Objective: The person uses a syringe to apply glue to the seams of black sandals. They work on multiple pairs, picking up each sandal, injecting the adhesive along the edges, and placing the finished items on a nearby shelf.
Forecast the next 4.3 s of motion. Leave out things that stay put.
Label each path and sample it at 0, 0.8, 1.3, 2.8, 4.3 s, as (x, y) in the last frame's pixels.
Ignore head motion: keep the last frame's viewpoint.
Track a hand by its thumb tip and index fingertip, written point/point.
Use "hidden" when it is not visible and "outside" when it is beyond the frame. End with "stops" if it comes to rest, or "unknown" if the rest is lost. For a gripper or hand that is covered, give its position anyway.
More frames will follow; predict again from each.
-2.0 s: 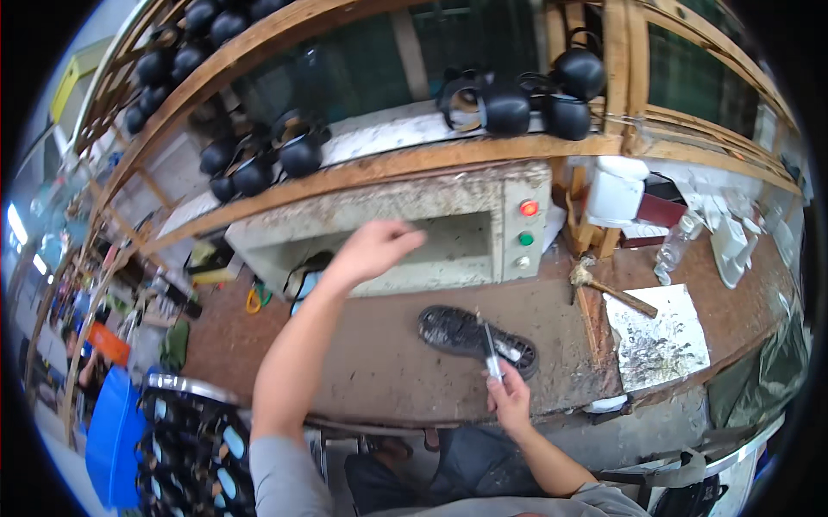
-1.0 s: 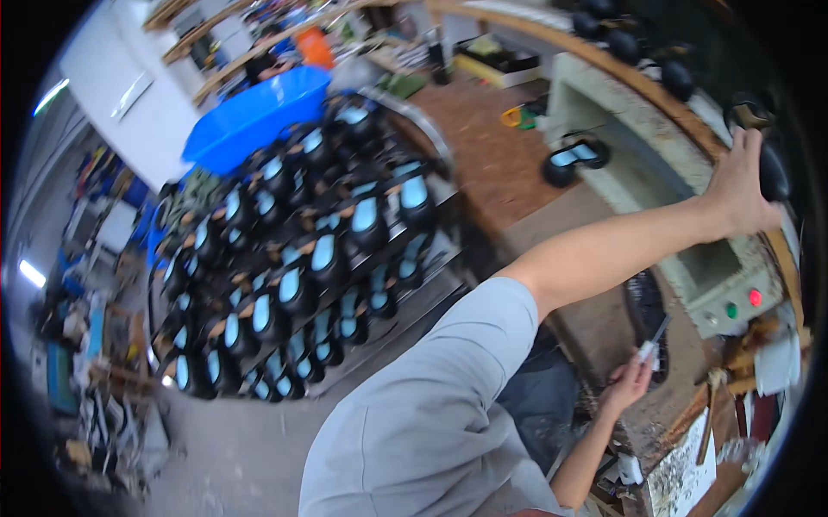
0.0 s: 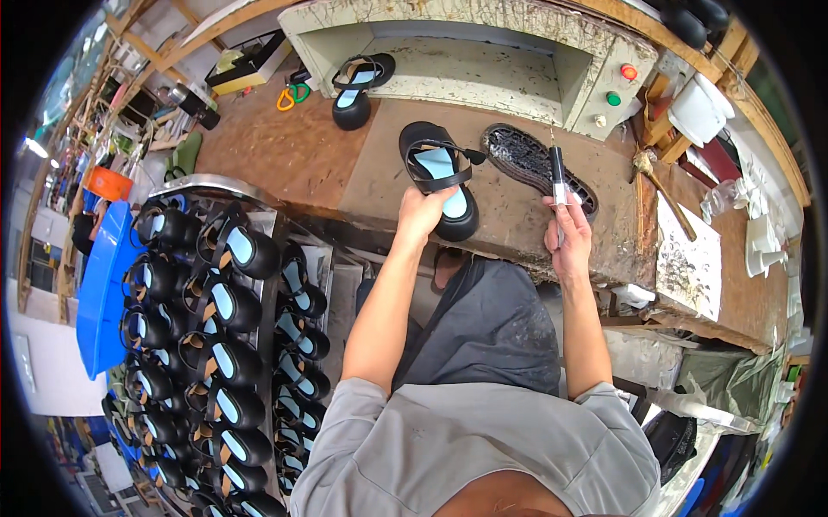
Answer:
black sandal with light blue insole: (439, 178) (430, 215) (409, 233) (400, 242) (412, 235)
syringe of black glue: (558, 178) (497, 192) (553, 173) (490, 260) (502, 273)
left hand: (451, 190)/(446, 188) (466, 266)/(447, 224) (427, 257)/(416, 238) (431, 260)/(430, 251) (416, 258)/(433, 235)
right hand: (562, 207)/(563, 186) (466, 257)/(505, 200) (564, 198)/(568, 182) (506, 272)/(513, 247) (527, 277)/(533, 257)

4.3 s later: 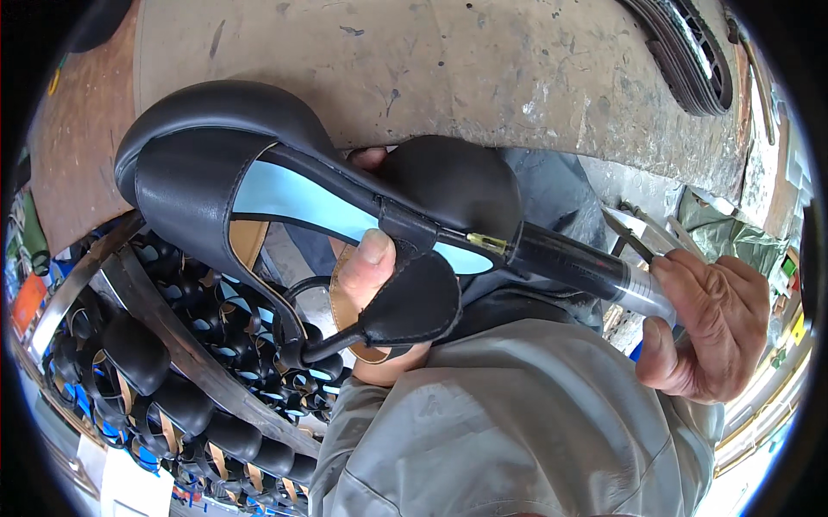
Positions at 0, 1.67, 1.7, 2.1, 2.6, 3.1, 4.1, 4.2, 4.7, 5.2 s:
black sandal with light blue insole: (323, 207) (354, 205) (354, 203) (359, 210) (356, 215) (321, 409) (411, 228) (416, 225) (408, 225) (417, 224)
syringe of black glue: (589, 271) (600, 303) (599, 304) (589, 313) (651, 288) (626, 200) (701, 13) (690, 23) (697, 54) (709, 87)
left hand: (360, 247)/(379, 158) (357, 252)/(383, 164) (357, 250)/(382, 165) (341, 256)/(390, 195) (355, 256)/(381, 196) (423, 376)/(353, 265) (422, 269)/(410, 226) (408, 268)/(398, 235) (404, 261)/(397, 237) (399, 269)/(397, 242)
right hand: (651, 317)/(670, 263) (636, 348)/(658, 310) (634, 349)/(656, 312) (619, 358)/(642, 323) (664, 337)/(652, 277) (562, 419)/(573, 195) unknown

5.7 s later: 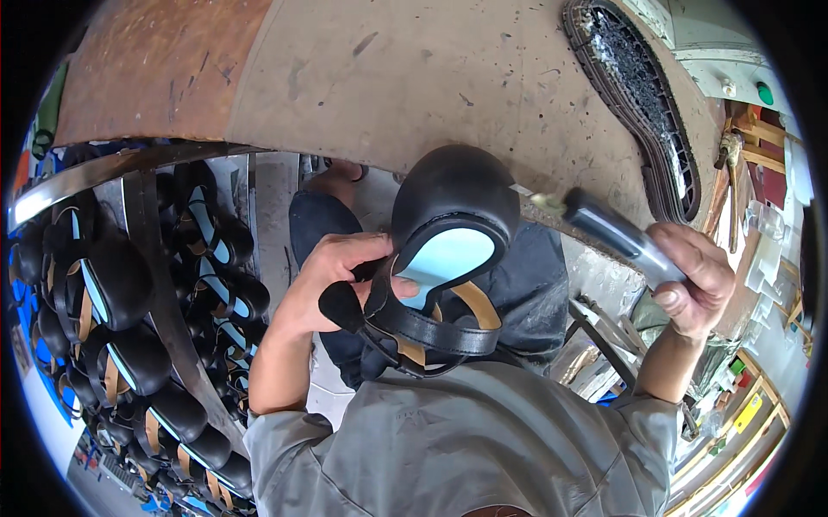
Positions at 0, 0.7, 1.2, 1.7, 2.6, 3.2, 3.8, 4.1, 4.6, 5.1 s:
black sandal with light blue insole: (440, 265) (441, 265) (437, 267) (437, 264) (431, 264) (445, 264) (423, 270) (415, 267) (418, 267) hidden
syringe of black glue: (621, 237) (594, 245) (606, 279) (602, 294) (589, 303) (591, 308) (555, 330) (548, 336) (552, 343) (569, 345)
left hand: (415, 290)/(408, 261) (410, 289)/(397, 266) (426, 294)/(425, 263) (445, 296)/(437, 266) (428, 311)/(419, 277) (445, 303)/(431, 266) (440, 297)/(454, 267) (433, 292)/(452, 269) (446, 305)/(462, 272) unknown
right hand: (655, 309)/(661, 233) (634, 286)/(644, 230) (646, 321)/(670, 276) (639, 339)/(661, 298) (627, 348)/(646, 309) (627, 348)/(645, 312) (595, 370)/(614, 331) (586, 380)/(606, 340) (592, 382)/(609, 344) (602, 382)/(622, 351)

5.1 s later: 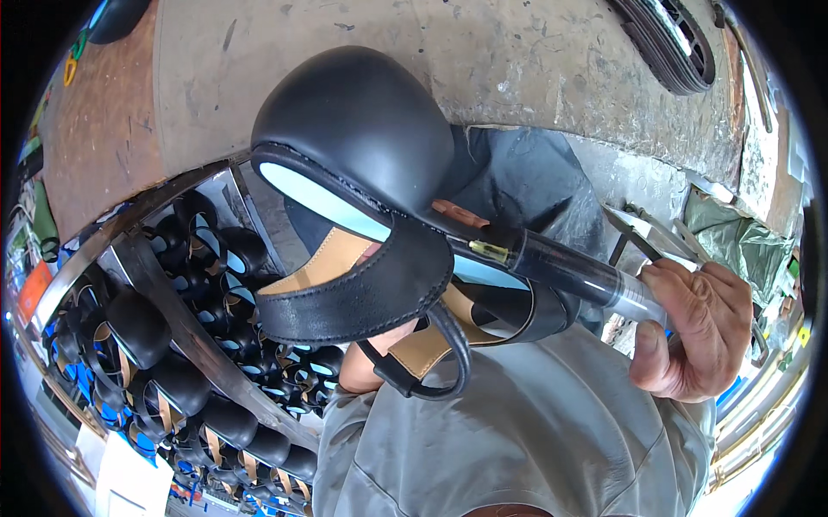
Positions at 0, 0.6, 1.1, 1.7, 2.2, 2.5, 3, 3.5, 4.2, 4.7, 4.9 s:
black sandal with light blue insole: hidden hidden hidden hidden hidden hidden (426, 220) (433, 222) (442, 221) (378, 302) (405, 308)
syringe of black glue: (585, 275) (596, 266) (605, 280) (618, 292) (628, 294) (633, 301) (647, 310) (651, 316) (658, 320) (609, 162) (622, 86)
right hand: (639, 320)/(659, 272) (654, 312)/(672, 267) (668, 324)/(683, 278) (678, 337)/(693, 290) (680, 335)/(695, 294) (681, 340)/(699, 298) (684, 346)/(700, 315) (683, 353)/(699, 323) (691, 358)/(697, 330) (619, 308)/(611, 236) (625, 297)/(629, 220)

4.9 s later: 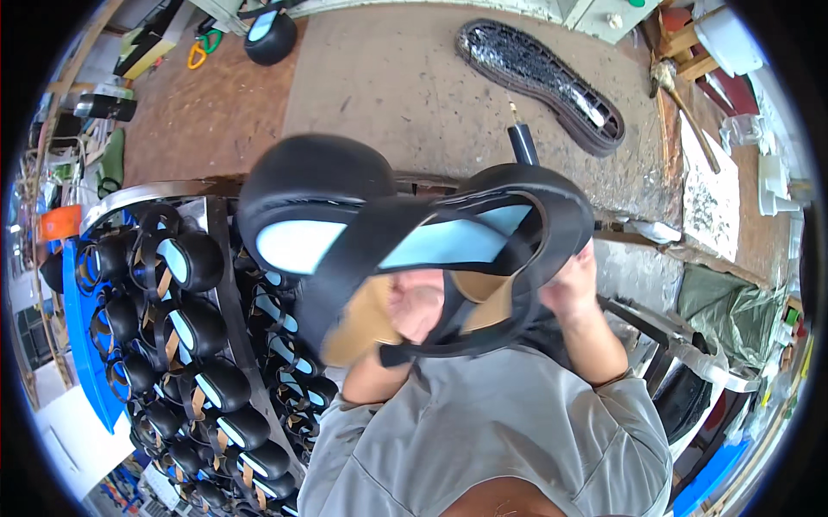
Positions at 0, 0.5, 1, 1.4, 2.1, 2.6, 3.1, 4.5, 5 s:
black sandal with light blue insole: (414, 235) (468, 272) (423, 234) (419, 221) (417, 219) (419, 220) (426, 228) (449, 245) (454, 241)
syringe of black glue: (523, 145) (481, 145) (596, 98) (640, 149) (539, 174) (544, 180) (554, 188) (570, 203) (572, 207)
left hand: (381, 264)/(401, 219) (448, 310)/(438, 283) (404, 250)/(397, 245) (388, 227)/(382, 219) (382, 224)/(383, 212) (381, 225)/(383, 213) (386, 235)/(387, 222) (422, 273)/(428, 258) (434, 269)/(435, 252)
right hand: (546, 262)/(543, 218) (519, 236)/(505, 190) (636, 129)/(624, 99) (669, 181)/(665, 153) (575, 187)/(570, 151) (585, 187)/(588, 159) (596, 195)/(600, 172) (607, 213)/(614, 197) (607, 217)/(617, 203)

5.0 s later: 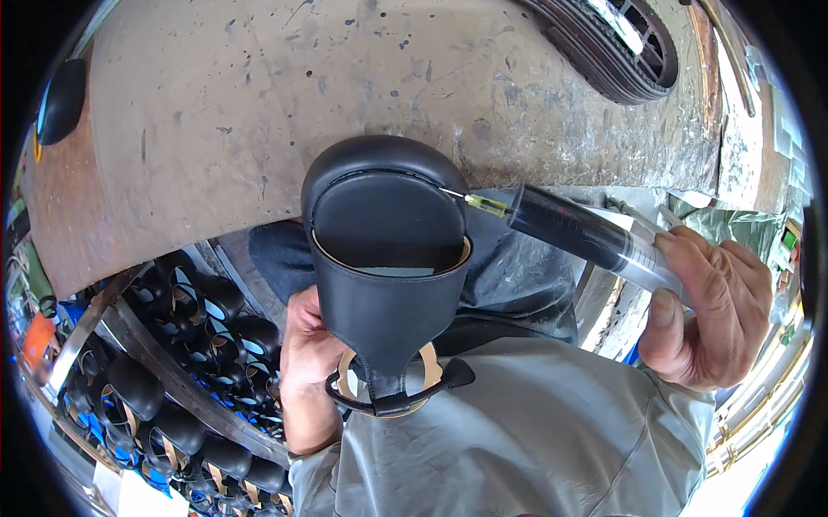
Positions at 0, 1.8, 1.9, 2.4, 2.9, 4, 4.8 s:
black sandal with light blue insole: (388, 269) (391, 276) (390, 275) (393, 272) (402, 261) (405, 265) (399, 269)
syringe of black glue: (591, 237) (592, 310) (591, 315) (589, 320) (589, 310) (595, 325) (596, 349)
left hand: (369, 327)/(365, 300) (429, 297)/(446, 239) (432, 299)/(453, 242) (436, 307)/(455, 233) (446, 303)/(454, 215) (454, 299)/(477, 235) (440, 304)/(476, 253)
right hand: (658, 289)/(673, 240) (652, 350)/(668, 308) (645, 355)/(665, 315) (637, 361)/(653, 325) (637, 359)/(658, 322) (641, 365)/(655, 335) (636, 385)/(653, 356)

